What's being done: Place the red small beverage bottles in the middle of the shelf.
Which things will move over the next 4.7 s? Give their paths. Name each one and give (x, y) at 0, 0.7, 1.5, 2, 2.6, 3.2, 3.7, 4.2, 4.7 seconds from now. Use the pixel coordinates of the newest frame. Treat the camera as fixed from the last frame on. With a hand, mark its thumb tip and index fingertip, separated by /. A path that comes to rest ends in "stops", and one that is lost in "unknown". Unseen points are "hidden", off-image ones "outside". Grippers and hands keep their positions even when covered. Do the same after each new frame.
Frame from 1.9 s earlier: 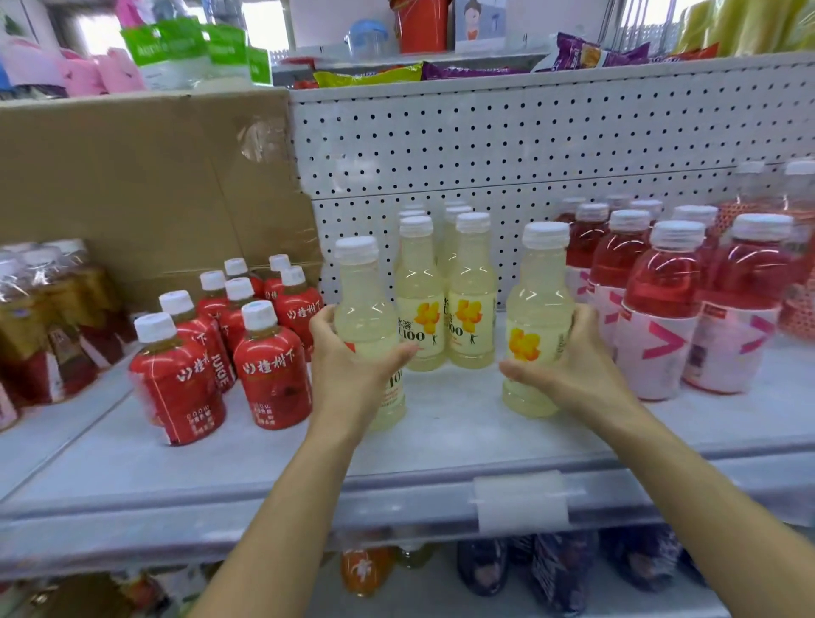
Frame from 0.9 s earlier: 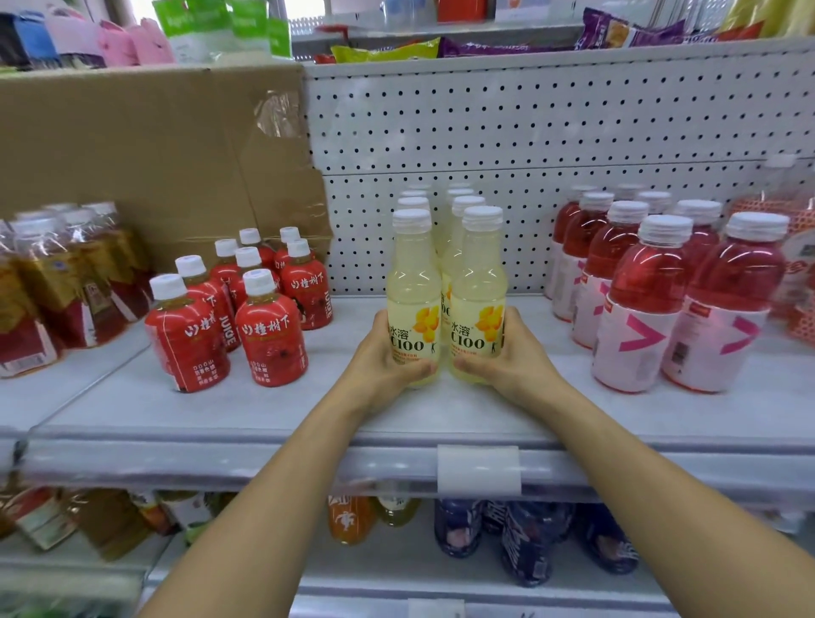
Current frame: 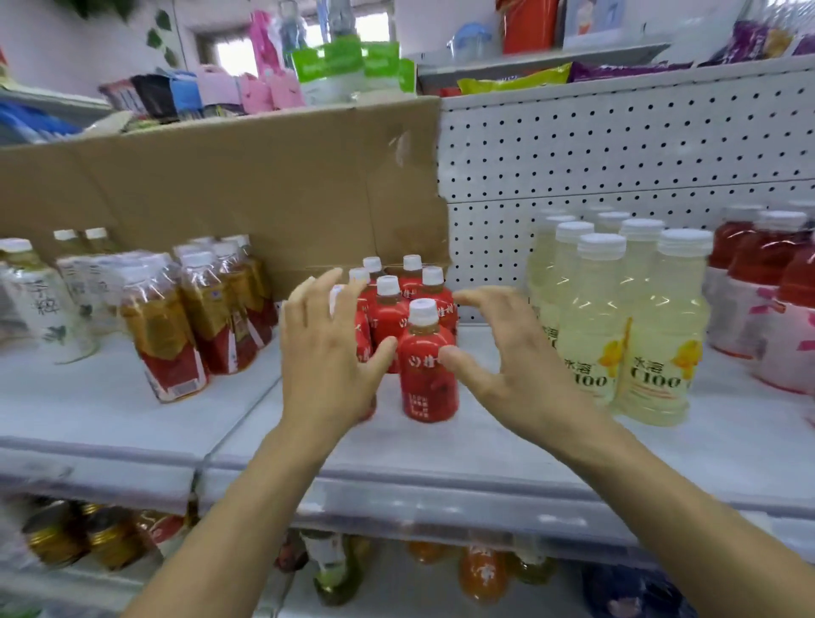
small red juice bottle: (428, 364) (428, 364) (428, 364) (428, 364) (428, 364) (435, 352) (396, 346) (392, 341) (385, 334)
small red juice bottle: (349, 336) (349, 336) (349, 336) (349, 336) (349, 336) (329, 343) (345, 342) (342, 338) (342, 320)
small red juice bottle: (361, 297) (361, 297) (358, 310) (362, 315) (354, 313) (349, 290) stops
small red juice bottle: (388, 319) (388, 319) (406, 329) (399, 324) (392, 313) (381, 303) stops
small red juice bottle: (436, 299) (436, 299) (436, 299) (436, 299) (436, 299) (436, 299) (436, 299) (436, 299) (449, 310)
left hand: (391, 337)/(360, 283) (318, 306)/(321, 282) (366, 273)/(372, 255) (362, 285)/(374, 278) (357, 294)/(369, 265) (335, 316)/(342, 304) (353, 312)/(354, 296) (352, 334)/(362, 296) (317, 291)/(313, 269)
right hand: (440, 346)/(451, 292) (369, 293)/(384, 271) (392, 285)/(400, 290) (384, 289)/(406, 278) (377, 276)/(393, 253) (435, 326)/(442, 317) (398, 321)/(403, 308) (385, 325)/(398, 303) (429, 271)/(452, 245)

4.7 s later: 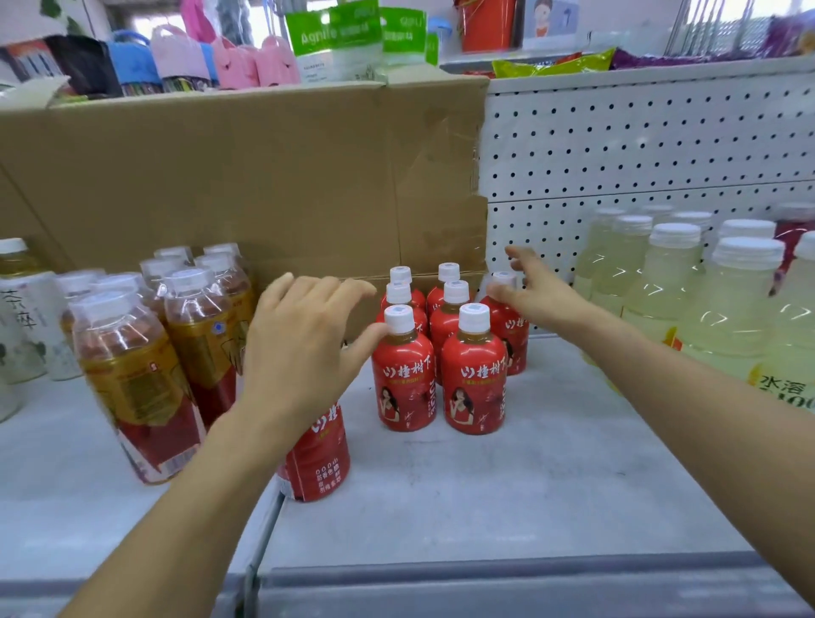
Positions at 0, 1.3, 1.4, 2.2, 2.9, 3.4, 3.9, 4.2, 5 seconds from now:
small red juice bottle: (317, 449) (383, 419) (389, 417) (402, 418) (404, 419) (405, 421) (377, 429) stops
small red juice bottle: (507, 326) (515, 457) (518, 456) (514, 438) (511, 424) (506, 421) (496, 418) (496, 418) hidden
gold and red energy drink bottle: hidden (85, 346) (85, 346) (85, 346) (85, 346) (85, 346) (85, 346) (85, 346) outside
gold and red energy drink bottle: (138, 386) (138, 386) (138, 386) (138, 386) (138, 386) (138, 386) (138, 386) (138, 386) (237, 370)
left hand: (386, 318)/(368, 288) (440, 433)/(358, 366) (425, 446)/(364, 361) (466, 486)/(383, 387) (448, 472)/(383, 393) (444, 476)/(377, 383) (260, 521)/(256, 455) (53, 443)/(28, 404) (49, 306)/(57, 263)
right hand: (488, 283)/(503, 250) (480, 497)/(509, 389) (481, 496)/(512, 396) (477, 492)/(515, 408) (475, 488)/(516, 412) (480, 480)/(521, 392) (305, 504)/(305, 449) (110, 443)/(163, 361) (215, 321)/(281, 278)

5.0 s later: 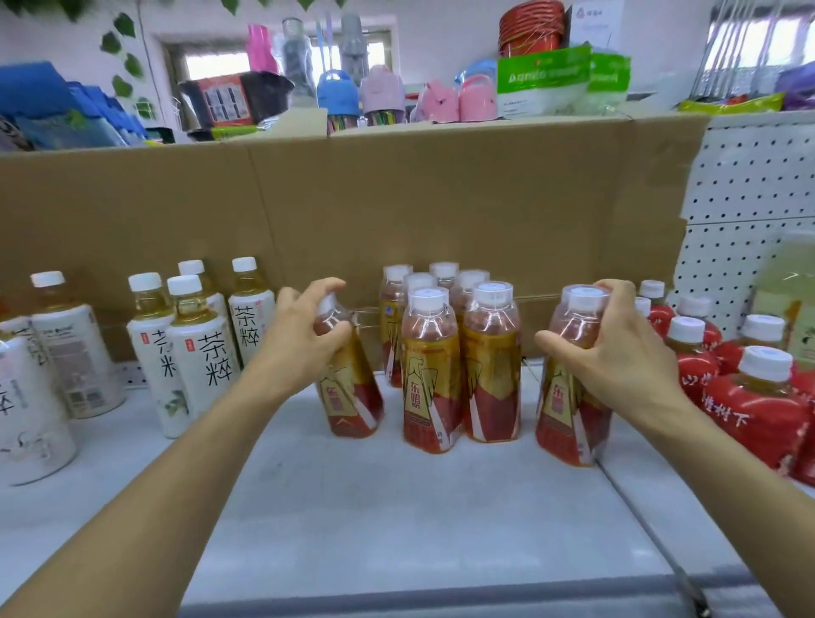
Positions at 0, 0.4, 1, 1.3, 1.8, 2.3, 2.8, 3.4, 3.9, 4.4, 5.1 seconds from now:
gold and red energy drink bottle: (345, 372) (311, 380) (311, 380) (311, 380) (311, 380) (311, 380) (311, 380) (311, 380) (311, 380) (295, 379) (422, 411)
gold and red energy drink bottle: (577, 378) (588, 379) (588, 379) (588, 379) (588, 379) (588, 379) (588, 379) (588, 379) (588, 379) (585, 376) (510, 404)
gold and red energy drink bottle: (430, 372) (430, 372) (355, 396) (351, 397) (351, 397) (351, 397) (357, 392) (402, 381) (414, 373) (398, 322) (398, 322)
gold and red energy drink bottle: (492, 364) (492, 364) (519, 364) (518, 362) (518, 362) (518, 362) (513, 366) (484, 376) (479, 367) (470, 350) (470, 350)
gold and red energy drink bottle: (418, 287) (418, 287) (418, 287) (426, 341) (412, 346) (414, 345) (405, 288) stops
gold and red energy drink bottle: (469, 291) (469, 291) (469, 291) (471, 339) (470, 341) (464, 340) (456, 296) stops
left hand: (347, 320)/(347, 279) (336, 296)/(319, 261) (386, 340)/(379, 301) (438, 279)/(409, 264) (418, 299)/(431, 289) (413, 292)/(438, 280) (395, 312)/(356, 317) (435, 320)/(410, 301) (435, 320)/(401, 277) (340, 413)/(276, 361) (465, 464)/(408, 399)
right hand: (537, 332)/(595, 291) (470, 289)/(477, 244) (500, 318)/(502, 301) (453, 283)/(467, 263) (456, 287)/(453, 271) (449, 285)/(450, 258) (482, 311)/(488, 293) (453, 342)/(464, 292) (460, 339)/(471, 265) (548, 415)/(584, 371) (496, 476)/(509, 412)

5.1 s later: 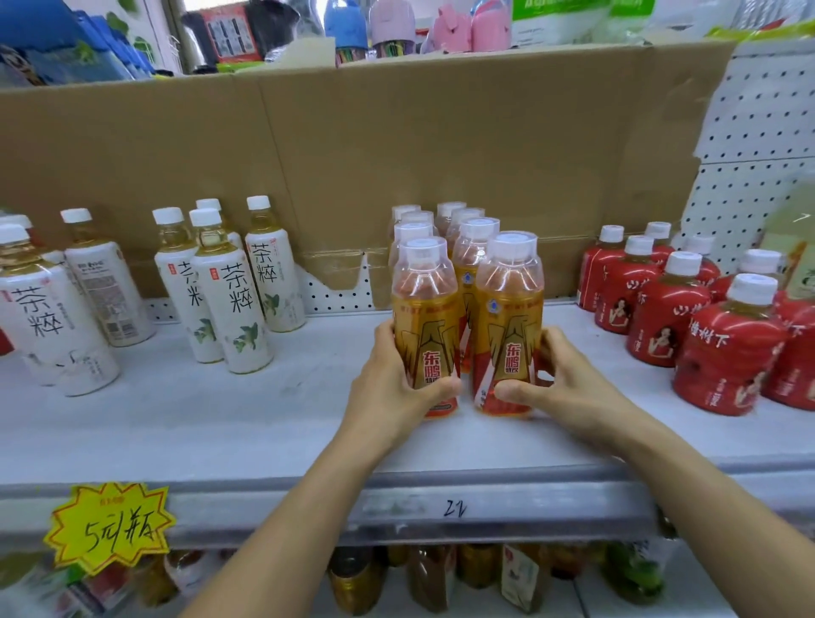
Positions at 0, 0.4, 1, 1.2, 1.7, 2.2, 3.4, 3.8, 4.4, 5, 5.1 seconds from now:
white-label tea bottle: (187, 287) (187, 287) (187, 287) (187, 287) (194, 288) (192, 290) (206, 284) (174, 254) stops
white-label tea bottle: (230, 293) (230, 293) (230, 293) (230, 293) (231, 293) (294, 286) (258, 282) (228, 256) stops
white-label tea bottle: hidden outside outside outside outside outside outside outside (30, 309) (170, 314) (170, 313)
white-label tea bottle: (53, 315) (53, 315) (53, 315) (53, 315) (53, 315) (53, 315) (53, 315) (53, 315) (80, 320) (244, 308) (243, 307)
left hand: (465, 377)/(414, 323) (462, 375)/(412, 320) (389, 423)/(361, 369) (294, 398)/(278, 358) (213, 311)/(186, 278) (212, 320)/(200, 287) (219, 333)/(208, 287) (35, 340)/(5, 295) (60, 360)/(49, 320) (200, 370)/(184, 321) (201, 369)/(187, 321)
right hand: (493, 388)/(507, 336) (492, 393)/(502, 339) (442, 416)/(446, 385) (319, 408)/(316, 377) (206, 330)/(232, 280) (261, 319)/(298, 284) (235, 332)/(271, 287) (108, 346)/(130, 289) (51, 370)/(96, 328) (215, 364)/(256, 326) (217, 362)/(254, 326)

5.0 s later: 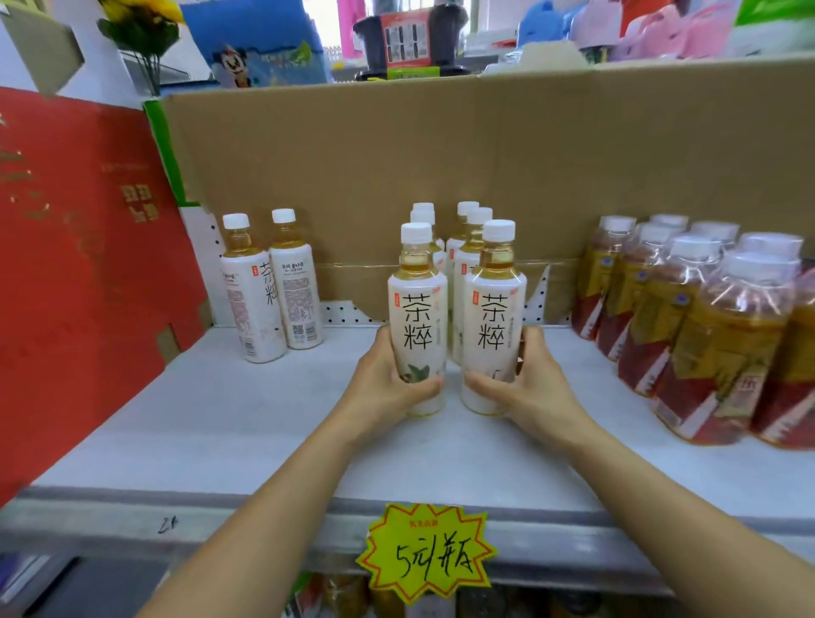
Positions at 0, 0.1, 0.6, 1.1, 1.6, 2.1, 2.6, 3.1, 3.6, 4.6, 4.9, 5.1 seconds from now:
white-label tea bottle: (418, 321) (417, 320) (422, 299) (422, 299) (422, 299) (422, 299) (422, 299) (422, 299) (422, 299) hidden hidden hidden
white-label tea bottle: (252, 291) (252, 291) (252, 291) (251, 288) (229, 297) (253, 335) (413, 355) (417, 349) (429, 330) stops
white-label tea bottle: (295, 280) (295, 280) (295, 280) (294, 280) (279, 294) (314, 342) (502, 357) (497, 350) (492, 330) (490, 327) stops
left hand: (442, 381)/(417, 328) (442, 381)/(417, 328) (344, 347)/(302, 312) (281, 318)/(244, 291) (255, 329)/(230, 296) (284, 395)/(275, 333) (445, 411)/(405, 353) (464, 413)/(409, 330) (469, 386)/(425, 305) (468, 377)/(394, 297) (649, 379)/(593, 280) (778, 417)/(670, 301)
right hand: (464, 376)/(498, 337) (462, 374)/(494, 337) (432, 313)/(453, 281) (272, 307)/(334, 265) (269, 345)/(281, 297) (262, 408)/(318, 338) (443, 417)/(516, 363) (461, 414)/(505, 350) (465, 386)/(487, 318) (482, 383)/(524, 302) (676, 380)/(701, 322) outside

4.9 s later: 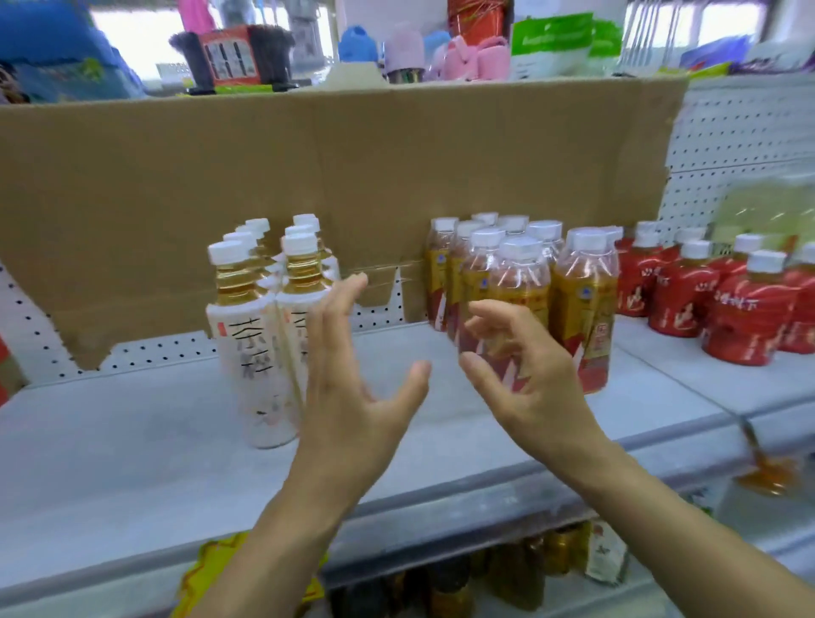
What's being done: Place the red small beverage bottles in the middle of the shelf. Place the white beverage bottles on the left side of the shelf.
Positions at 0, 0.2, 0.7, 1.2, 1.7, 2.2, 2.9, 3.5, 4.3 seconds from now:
small red juice bottle: (749, 312) (749, 312) (749, 312) (749, 312) (749, 312) (749, 312) (711, 307) (739, 302) outside
small red juice bottle: (798, 303) (798, 303) (798, 303) (798, 303) (798, 303) (798, 303) (774, 295) (801, 291) outside
gold and red energy drink bottle: (583, 310) (583, 310) (562, 309) (560, 310) stops
left hand: (428, 359)/(368, 278) (543, 371)/(461, 287) (559, 351)/(492, 284) (547, 352)/(489, 294) (569, 329)/(513, 268) outside/(721, 267) (753, 343)/(682, 288) (774, 323)/(699, 289) outside
right hand: (459, 356)/(469, 302) (596, 330)/(620, 269) (564, 343)/(554, 284) (556, 345)/(548, 296) (616, 345)/(614, 282) outside (770, 330)/(742, 273) (780, 325)/(765, 285) outside

